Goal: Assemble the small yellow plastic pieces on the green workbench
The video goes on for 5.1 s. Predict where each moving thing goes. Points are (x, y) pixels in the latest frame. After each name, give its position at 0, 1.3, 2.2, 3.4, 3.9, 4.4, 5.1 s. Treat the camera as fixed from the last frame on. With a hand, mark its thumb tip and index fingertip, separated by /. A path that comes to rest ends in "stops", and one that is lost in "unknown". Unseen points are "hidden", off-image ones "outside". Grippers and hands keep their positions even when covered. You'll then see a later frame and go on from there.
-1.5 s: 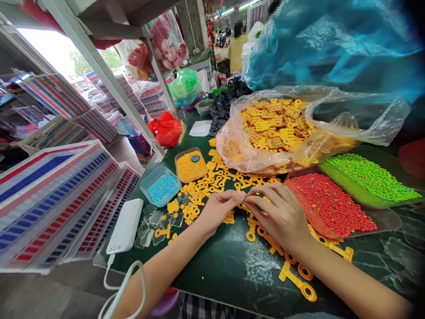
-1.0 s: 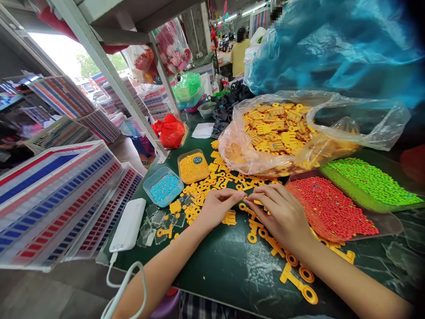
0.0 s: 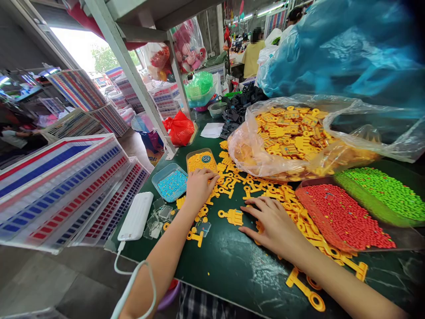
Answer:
yellow slotted plastic piece with ring handle: (233, 216) (237, 212) (243, 212) (239, 211) stops
left hand: (219, 177)/(219, 177) (238, 204)/(237, 204) (247, 210)/(250, 209) (242, 195)/(240, 196) (240, 200)/(240, 201) (240, 194)/(231, 201) (236, 193)/(234, 194)
right hand: (240, 224)/(241, 210) (244, 217)/(244, 212) (244, 218)/(245, 212) (257, 206)/(257, 202) (262, 204)/(258, 201) (278, 197)/(271, 198) (293, 186)/(276, 182)

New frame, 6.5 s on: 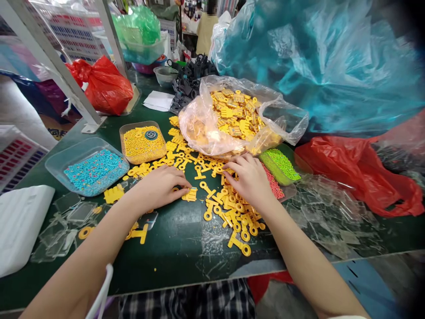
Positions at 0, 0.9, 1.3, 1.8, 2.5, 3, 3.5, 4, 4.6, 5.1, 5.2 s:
left hand: (189, 189)/(189, 191) (199, 192)/(198, 193) (208, 199)/(205, 200) (206, 196)/(202, 199) (192, 183)/(186, 187) stops
right hand: (224, 170)/(223, 171) (226, 172)/(221, 170) (241, 158)/(235, 154) (228, 176)/(227, 175) (225, 177)/(224, 169) (215, 172)/(217, 172) (217, 166)/(216, 165) (218, 166)/(220, 167) (220, 164)/(217, 162) (217, 166)/(214, 165) (216, 166)/(215, 166)

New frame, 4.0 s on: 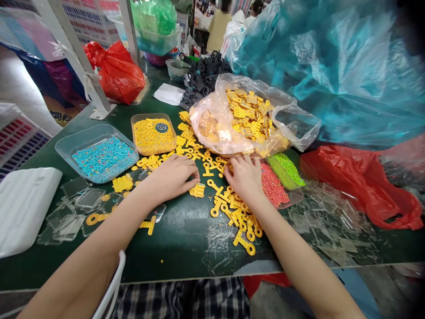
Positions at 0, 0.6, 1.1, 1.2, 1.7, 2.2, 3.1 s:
left hand: (200, 179)/(194, 182) (200, 181)/(194, 183) (200, 180)/(194, 183) (200, 180)/(194, 183) (199, 181)/(195, 184) (202, 187)/(199, 189) (197, 182)/(195, 183)
right hand: (227, 165)/(228, 166) (229, 162)/(226, 161) (226, 164)/(222, 163) (225, 164)/(223, 164) (223, 164)/(222, 166) (225, 161)/(224, 160) (201, 187)/(202, 189)

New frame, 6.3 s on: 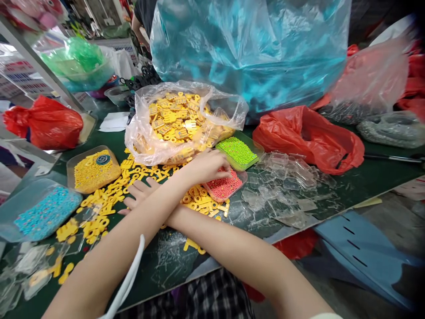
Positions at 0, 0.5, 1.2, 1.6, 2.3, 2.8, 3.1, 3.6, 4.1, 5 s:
left hand: (230, 177)/(225, 176) (228, 186)/(224, 188) (146, 176)/(148, 180) (145, 209)/(146, 211) (144, 209)/(149, 210) (147, 209)/(154, 207) (147, 212)/(156, 208) (134, 204)/(146, 208) (139, 208)/(154, 205) (132, 233)/(153, 218)

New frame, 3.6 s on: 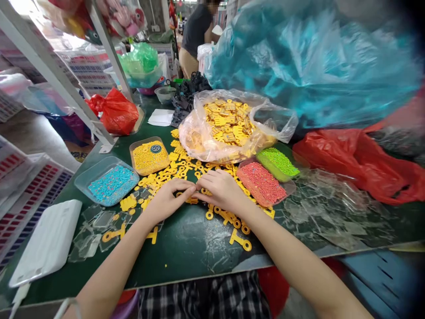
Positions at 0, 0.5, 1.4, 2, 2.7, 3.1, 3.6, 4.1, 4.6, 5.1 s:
left hand: (197, 189)/(198, 195) (199, 193)/(204, 195) (203, 212)/(217, 204) (209, 224)/(225, 221) (181, 184)/(187, 179) (186, 192)/(190, 190) (190, 196)/(190, 194) (190, 196)/(189, 196) (187, 198)/(188, 193) (189, 212)/(186, 211)
right hand: (190, 195)/(198, 190) (196, 190)/(200, 187) (276, 169)/(271, 170) (278, 163)/(281, 158) (286, 171)/(286, 170) (286, 162)/(288, 163) (193, 207)/(195, 205) (190, 206)/(190, 205) (191, 205)/(190, 203) (202, 198)/(201, 196)

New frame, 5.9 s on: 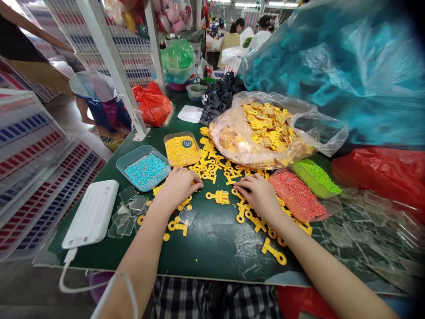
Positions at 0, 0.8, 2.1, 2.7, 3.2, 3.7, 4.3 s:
left hand: (203, 185)/(200, 188) (200, 186)/(204, 184) (227, 197)/(229, 192) (225, 194)/(226, 189) (222, 204)/(226, 191) stops
right hand: (234, 186)/(232, 188) (240, 182)/(237, 181) (241, 177)/(240, 179) (240, 173)/(238, 174) (242, 174)/(241, 175) (243, 176)/(244, 177) (246, 176)/(248, 178)

